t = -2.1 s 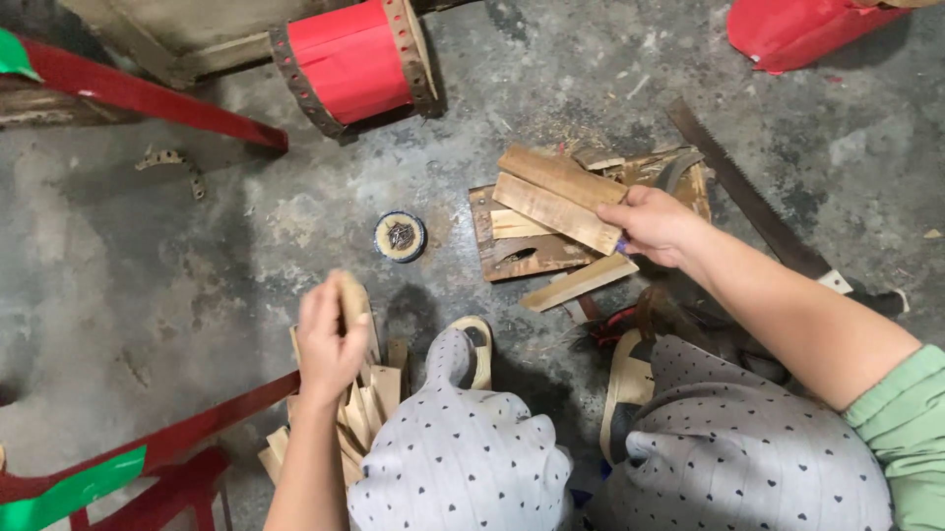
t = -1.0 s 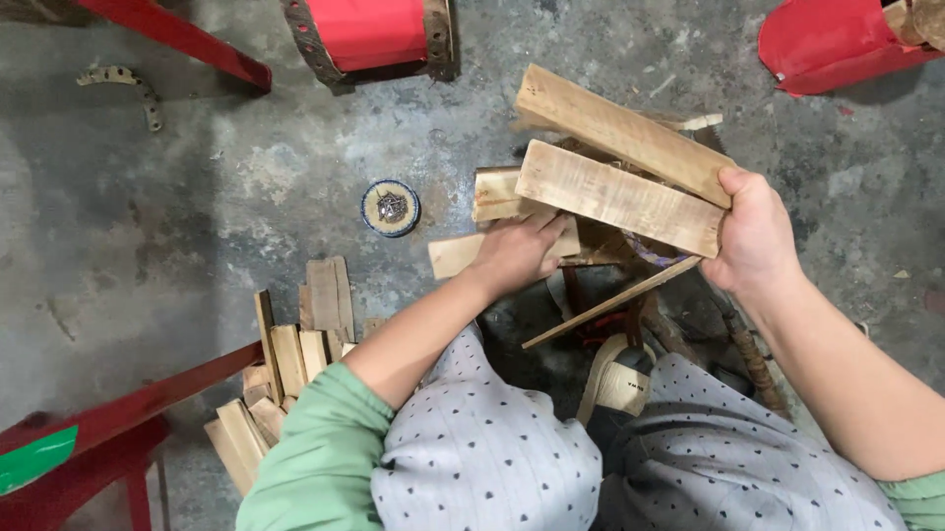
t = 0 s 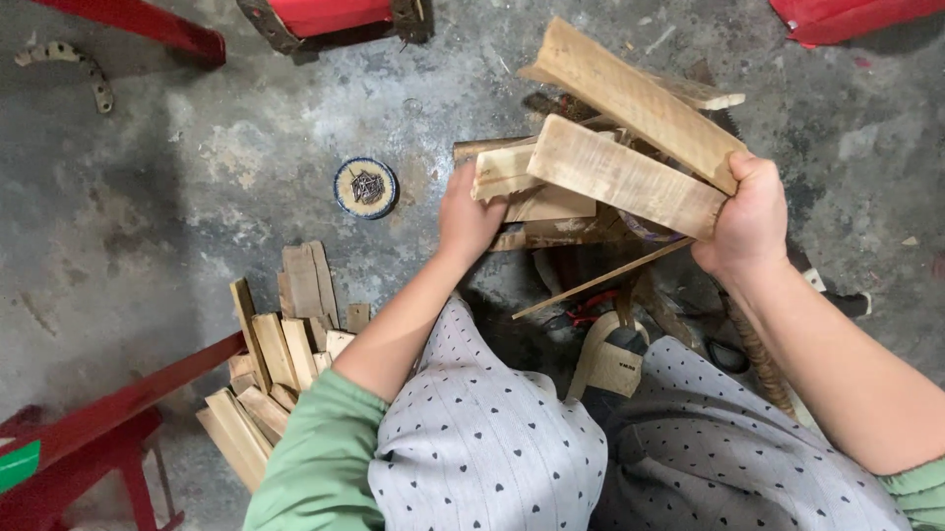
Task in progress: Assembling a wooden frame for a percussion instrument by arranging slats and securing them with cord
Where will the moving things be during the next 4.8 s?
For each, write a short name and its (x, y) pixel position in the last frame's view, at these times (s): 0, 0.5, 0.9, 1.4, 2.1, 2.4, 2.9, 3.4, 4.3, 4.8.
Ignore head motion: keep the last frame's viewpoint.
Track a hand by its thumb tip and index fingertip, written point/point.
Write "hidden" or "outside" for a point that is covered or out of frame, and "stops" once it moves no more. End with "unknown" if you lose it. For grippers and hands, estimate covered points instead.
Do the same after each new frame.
hoop frame with attached wooden slats: (628, 177) (605, 182) (561, 189) (523, 192) (534, 192) (568, 190) (582, 189) (586, 188) (580, 202) (575, 201)
tan wooden slat: (539, 204) (507, 204) stops
pale wooden slat: (514, 168) (499, 190) (499, 190) (499, 190) (505, 178) (489, 176) (496, 174) (500, 174) (511, 176) (511, 176)
left hand: (497, 200)/(492, 170) (472, 144)/(472, 131) (464, 158)/(462, 137) (433, 158)/(431, 144) (437, 148)/(430, 130) (413, 163)/(401, 153) (477, 229)/(492, 203) (484, 233)/(497, 201) (403, 212)/(424, 205) (504, 250)/(480, 241)
right hand: (731, 163)/(707, 146) (699, 178)/(691, 174) (637, 229)/(632, 226) (566, 270)/(566, 266) (581, 256)/(580, 254) (578, 259)/(576, 254) (599, 244)/(591, 245) (602, 246)/(595, 247) (601, 255)/(594, 258) (593, 256)/(587, 255)

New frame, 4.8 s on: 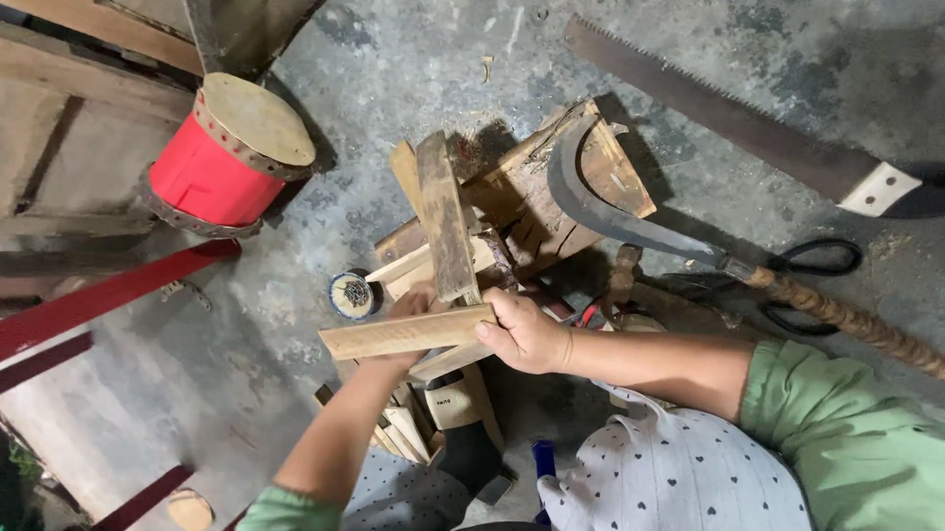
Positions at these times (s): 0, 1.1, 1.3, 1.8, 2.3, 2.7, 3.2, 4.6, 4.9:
pale wooden slat: (413, 260) (413, 260) (405, 253) (405, 261) (403, 259) (400, 255) (394, 249) (363, 244) (363, 244)
left hand: (454, 312)/(431, 313) (505, 267)/(505, 240) (500, 266)/(496, 239) (489, 266)/(487, 237) (474, 282)/(485, 256) (490, 272)/(489, 243) (497, 259)/(498, 231) (487, 248)/(478, 226) (486, 246)/(474, 226)
right hand: (479, 322)/(484, 316) (479, 321)/(483, 312) (471, 311)/(476, 301) (468, 315)/(474, 301) (464, 318)/(472, 306) (460, 313)/(467, 301) (456, 310)/(466, 299) (509, 274)/(499, 268) (502, 276)/(496, 271)

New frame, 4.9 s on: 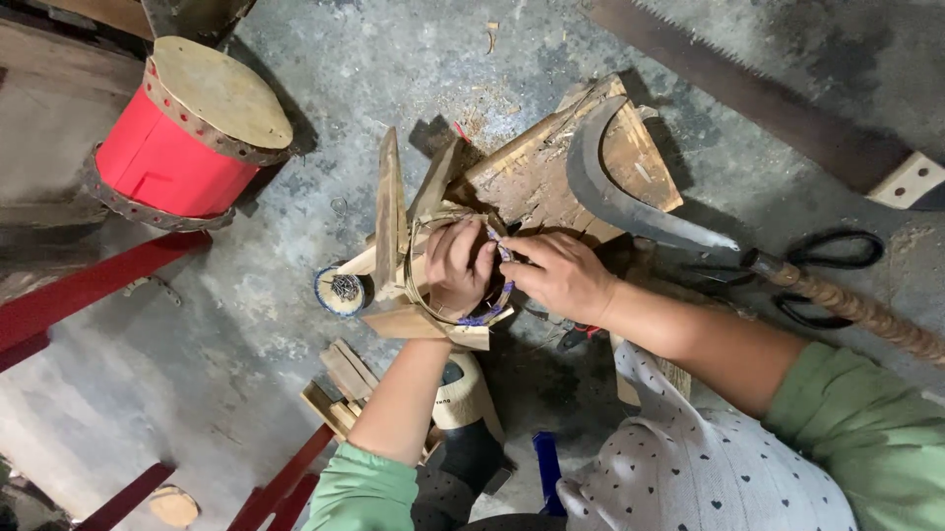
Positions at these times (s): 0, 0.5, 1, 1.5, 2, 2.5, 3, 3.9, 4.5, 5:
hoop frame with attached wooden slats: (436, 263) (438, 264) (438, 264) (443, 264) (445, 261) (449, 265) (448, 263) (426, 272) (417, 297) (411, 312)
tan wooden slat: hidden hidden (405, 286) (406, 282) (411, 278) (415, 279) (414, 281) (471, 236) stops
left hand: (494, 243)/(480, 222) (497, 240)/(487, 214) (496, 239)/(478, 223) (497, 238)/(491, 210) (489, 236)/(483, 218) (501, 252)/(486, 222) (492, 243)/(490, 227) (488, 236)/(482, 241) (447, 246)/(453, 261) (432, 260)/(440, 276)
right hand: (510, 275)/(504, 270) (514, 275)/(509, 267) (514, 271)/(512, 263) (513, 267)/(511, 262) (511, 267)/(511, 263) (510, 276)/(516, 278) (508, 275)/(516, 277) (496, 294)/(490, 293) (493, 311)/(483, 316) (469, 266)/(461, 264)

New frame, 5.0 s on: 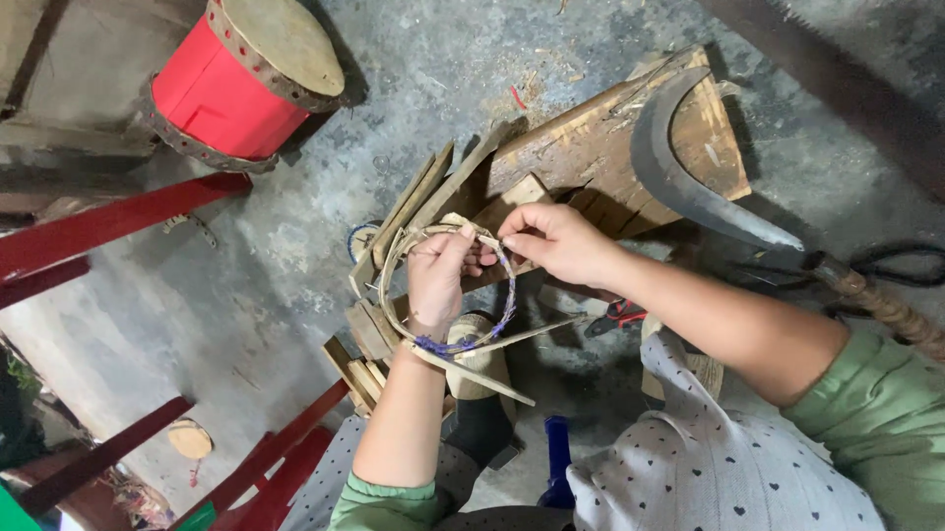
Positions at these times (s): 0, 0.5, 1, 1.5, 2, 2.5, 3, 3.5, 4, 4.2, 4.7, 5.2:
hoop frame with attached wooden slats: (443, 277) (445, 279) (449, 277) (454, 272) (460, 271) (465, 271) (465, 271) (467, 273) (474, 259) (475, 261) (474, 249) (480, 253)
left hand: (470, 227)/(476, 244) (479, 226)/(486, 242) (493, 228)/(495, 246) (508, 230)/(512, 243) (518, 236)/(519, 248) (521, 234)/(525, 244) (520, 235)/(526, 241) (526, 239)/(531, 246) (529, 218)/(529, 222) (529, 216)/(531, 217) (516, 246)/(520, 224) (482, 253)/(476, 237)
right hand: (507, 238)/(499, 235) (515, 246)/(516, 251) (521, 250)/(523, 257) (528, 239)/(531, 243) (532, 242)/(535, 249) (542, 245)/(545, 248) (538, 248)/(541, 250) (541, 256)/(539, 256) (550, 264)/(526, 256) (539, 263)/(528, 255) (531, 249)/(531, 244) (535, 256)/(537, 251)

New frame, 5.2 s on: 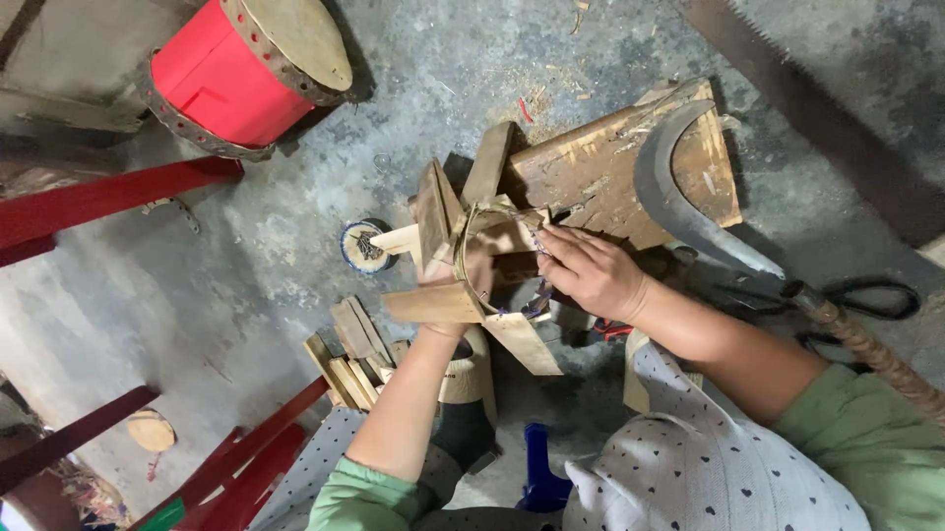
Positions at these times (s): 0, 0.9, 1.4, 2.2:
hoop frame with attached wooden slats: (484, 258) (492, 255) (496, 255) (518, 235)
left hand: (480, 257)/(475, 241) (409, 237)/(424, 162) (452, 210)/(463, 170) (458, 233)/(473, 169)
right hand: (539, 265)/(541, 260) (541, 259)/(544, 256) (601, 274)/(592, 256) outside

